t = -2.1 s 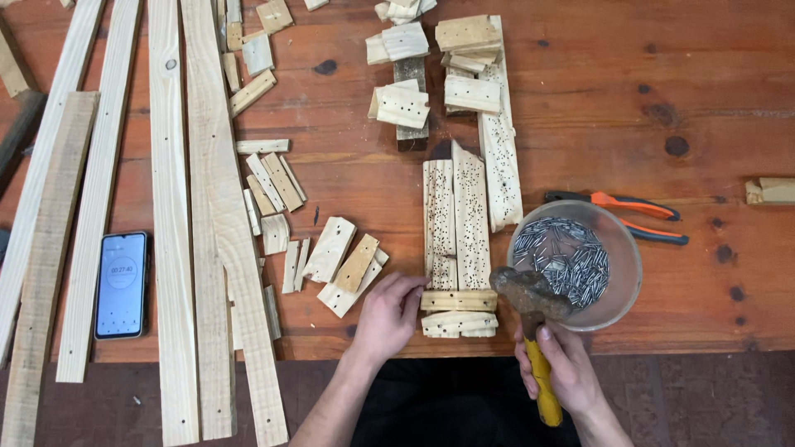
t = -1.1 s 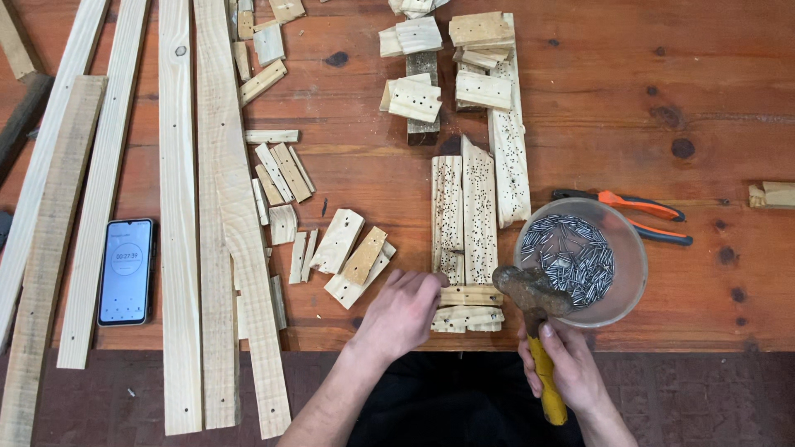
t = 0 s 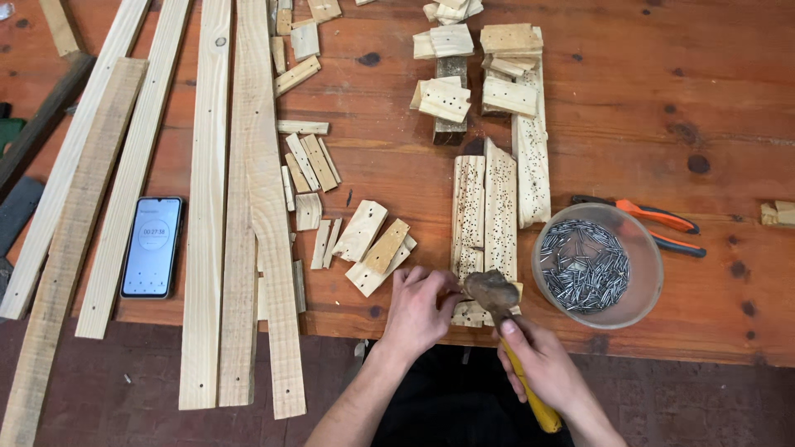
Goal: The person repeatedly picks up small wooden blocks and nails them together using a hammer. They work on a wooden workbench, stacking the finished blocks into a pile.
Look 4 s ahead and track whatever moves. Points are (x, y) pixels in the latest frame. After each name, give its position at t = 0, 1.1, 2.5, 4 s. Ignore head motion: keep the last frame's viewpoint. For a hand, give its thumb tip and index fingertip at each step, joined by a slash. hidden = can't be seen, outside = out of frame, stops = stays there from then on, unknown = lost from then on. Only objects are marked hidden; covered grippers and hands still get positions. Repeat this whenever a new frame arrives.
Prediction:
hammer with yellow handle: (509, 335) (508, 333) (519, 331) (561, 339)
left hand: (457, 297)/(455, 288) (452, 288)/(452, 283) (450, 288)/(453, 282) (455, 276)/(458, 256)
right hand: (504, 323)/(494, 344) (508, 324)/(496, 344) (521, 325)/(516, 358) (569, 331)/(546, 348)

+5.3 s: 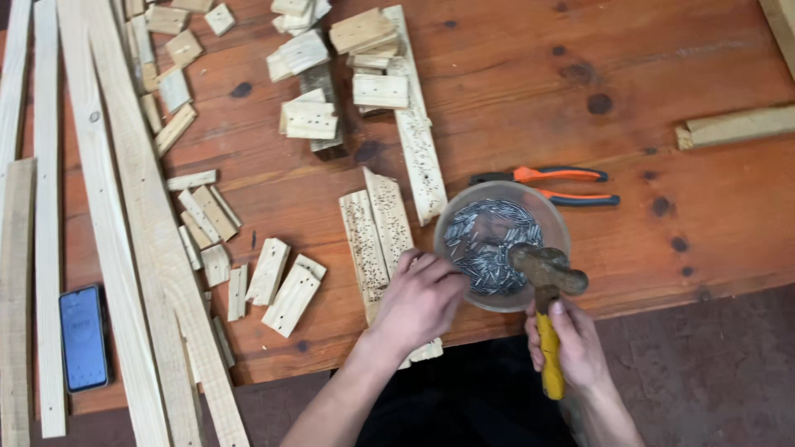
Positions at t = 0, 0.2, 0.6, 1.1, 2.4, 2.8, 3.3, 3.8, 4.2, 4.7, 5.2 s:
hammer with yellow handle: (545, 308) (544, 311) (551, 312) (544, 321) (504, 336) (498, 338) (472, 348) (463, 349) (461, 348) (472, 347) (460, 343)
tan wooden block: (287, 284) (287, 284) (287, 284) (287, 284) (420, 301) (421, 302) hidden hidden hidden (414, 303) (414, 303)
left hand: (461, 288)/(463, 289) (467, 286)/(471, 282) (471, 268)/(482, 263) (424, 294)/(441, 289) (408, 306)/(406, 297) (416, 304)/(417, 293) (407, 306)/(405, 302) (408, 308)/(408, 290) (407, 310)/(410, 289) (398, 317)/(400, 306) (401, 318)/(401, 306)
right hand: (553, 301)/(528, 313) (553, 305)/(528, 317) (560, 310)/(532, 321) (553, 317)/(526, 328) (506, 329)/(488, 343) (500, 332)/(485, 345) (469, 339)/(462, 356) (459, 343)/(453, 360) (456, 340)/(455, 359) (471, 344)/(460, 360) (454, 332)/(458, 355)

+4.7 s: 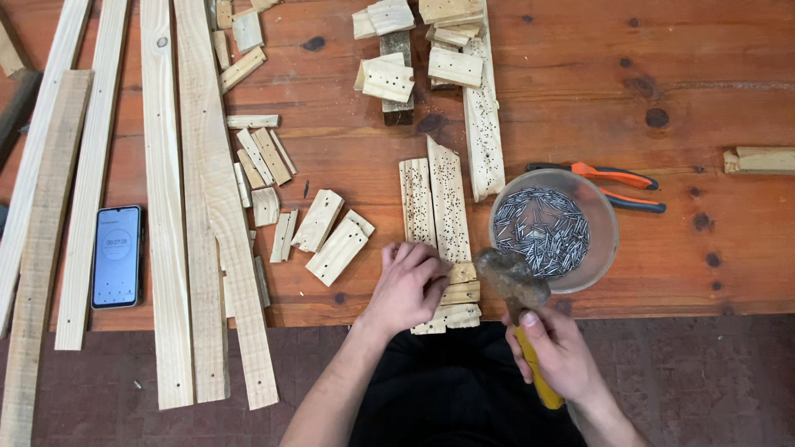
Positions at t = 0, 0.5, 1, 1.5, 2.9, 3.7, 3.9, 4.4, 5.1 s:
hammer with yellow handle: (522, 318) (503, 316) (527, 315) (582, 298) (581, 306) (569, 304) (545, 307) (526, 313) (517, 312)
small steel nail: hidden hidden hidden hidden hidden (457, 264) (433, 261) (426, 265) (432, 265)
left hand: (447, 282)/(449, 273) (449, 284)/(449, 273) (448, 282)/(449, 277) (482, 256)/(477, 250) (506, 253)/(518, 237) (466, 264)/(457, 264) (421, 268)/(440, 259) (420, 267)/(427, 262) (436, 284)/(438, 274)
right hand: (524, 313)/(504, 330) (500, 304)/(498, 328) (529, 311)/(514, 328) (589, 291)/(563, 303) (590, 299)/(562, 312) (576, 296)/(549, 309) (551, 298)/(527, 314) (532, 303)/(509, 319) (523, 303)/(501, 320)

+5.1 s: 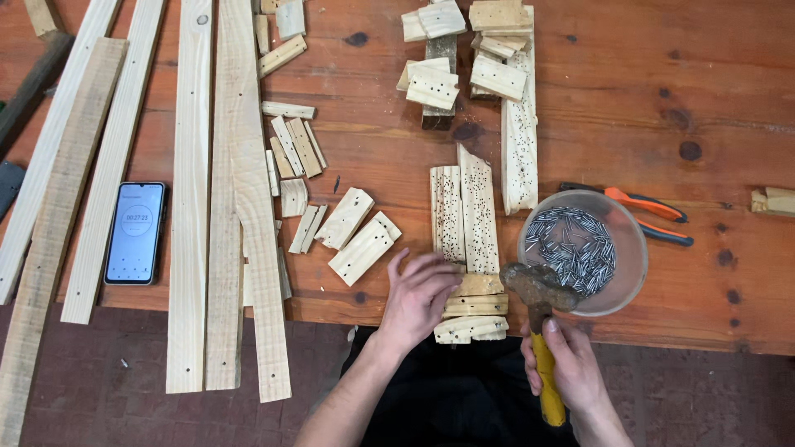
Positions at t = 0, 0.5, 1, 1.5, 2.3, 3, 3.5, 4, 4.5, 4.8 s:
hammer with yellow handle: (540, 329) (516, 331) (498, 323) (494, 326) (525, 330) (556, 321) (538, 311) (541, 311) (580, 311) (606, 312)
pale wooden block: (363, 250) (363, 250) (363, 250) (363, 250) (363, 250) (363, 250) (363, 250) (434, 258) (475, 268) (489, 263)
left hand: (460, 292)/(464, 283) (456, 284)/(454, 280) (454, 288)/(455, 284) (454, 285)/(449, 283) (445, 292)/(447, 277) (461, 287)/(464, 283) (387, 269)/(378, 258) (428, 292)/(422, 274) (451, 280)/(470, 264) (496, 271)/(505, 258)
right hand: (548, 321)/(521, 335) (521, 318)/(503, 337) (499, 312)/(486, 331) (495, 314)/(485, 334) (528, 323)/(506, 339) (565, 311)/(540, 323) (546, 301)/(523, 316) (548, 301)/(525, 317) (594, 300)/(560, 312) (620, 301)/(586, 310)

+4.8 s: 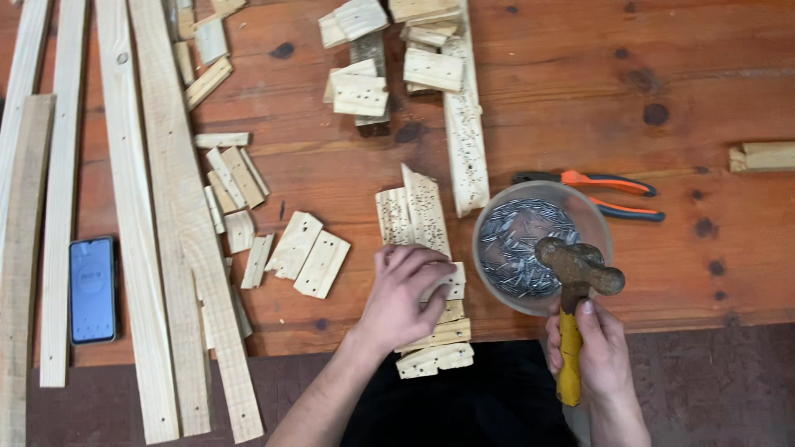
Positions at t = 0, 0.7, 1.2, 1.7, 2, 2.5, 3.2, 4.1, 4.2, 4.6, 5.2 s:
hammer with yellow handle: (571, 310) (594, 312) (605, 323) (600, 324) (577, 324) (560, 331) (538, 332) (498, 331) (501, 333) (515, 335) (506, 332)
small steel nail: hidden hidden hidden (483, 268) (451, 281) stops
left hand: (445, 287)/(454, 272) (509, 268)/(517, 265) (510, 270)/(524, 268) (484, 269)/(487, 264) (450, 280)/(450, 277) (452, 285)/(452, 284) (453, 284)/(457, 287) (449, 285)/(445, 263) (445, 290)/(440, 263) (431, 300)/(435, 288) (431, 298)/(433, 287)
right hand: (584, 298)/(553, 309) (607, 305)/(571, 317) (619, 315)/(580, 324) (613, 316)/(576, 327) (590, 319)/(555, 329) (571, 322)/(539, 335) (546, 323)/(521, 336) (494, 322)/(496, 351) (500, 324)/(498, 350) (518, 342)/(496, 344) (505, 330)/(505, 355)

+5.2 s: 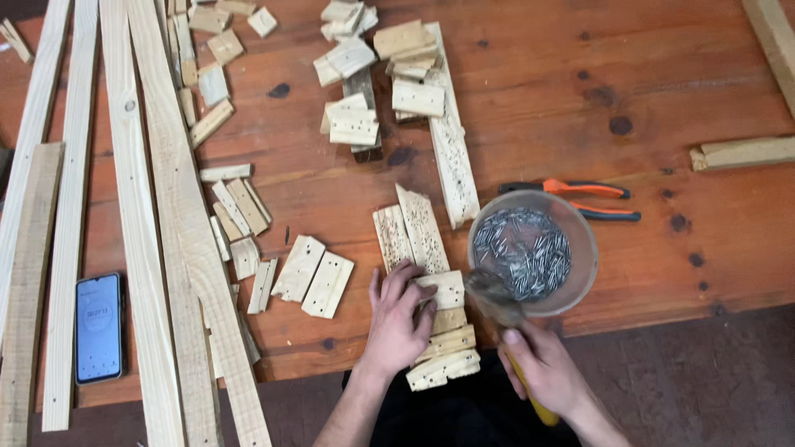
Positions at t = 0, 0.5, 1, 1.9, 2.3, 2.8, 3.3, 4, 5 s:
hammer with yellow handle: (507, 333) (577, 317) (579, 314) (577, 314) (578, 315) (575, 318) (515, 325) (481, 332) (458, 334)
small steel nail: hidden hidden hidden hidden hidden (494, 263) (402, 294) (411, 297) hidden
left hand: (432, 306)/(433, 295) (426, 297)/(429, 291) (514, 261)/(523, 258) (496, 278)/(505, 258) (527, 262)/(529, 262) (491, 267)/(495, 261) (400, 300)/(404, 296) (414, 299)/(411, 296) (398, 314)/(390, 281)
right hand: (506, 330)/(508, 356) (592, 308)/(556, 318) (587, 305)/(558, 315) (581, 306)/(558, 318) (584, 306)/(559, 316) (580, 311)/(555, 322) (518, 317)/(499, 332) (476, 324)/(467, 339) (442, 333)/(454, 354)

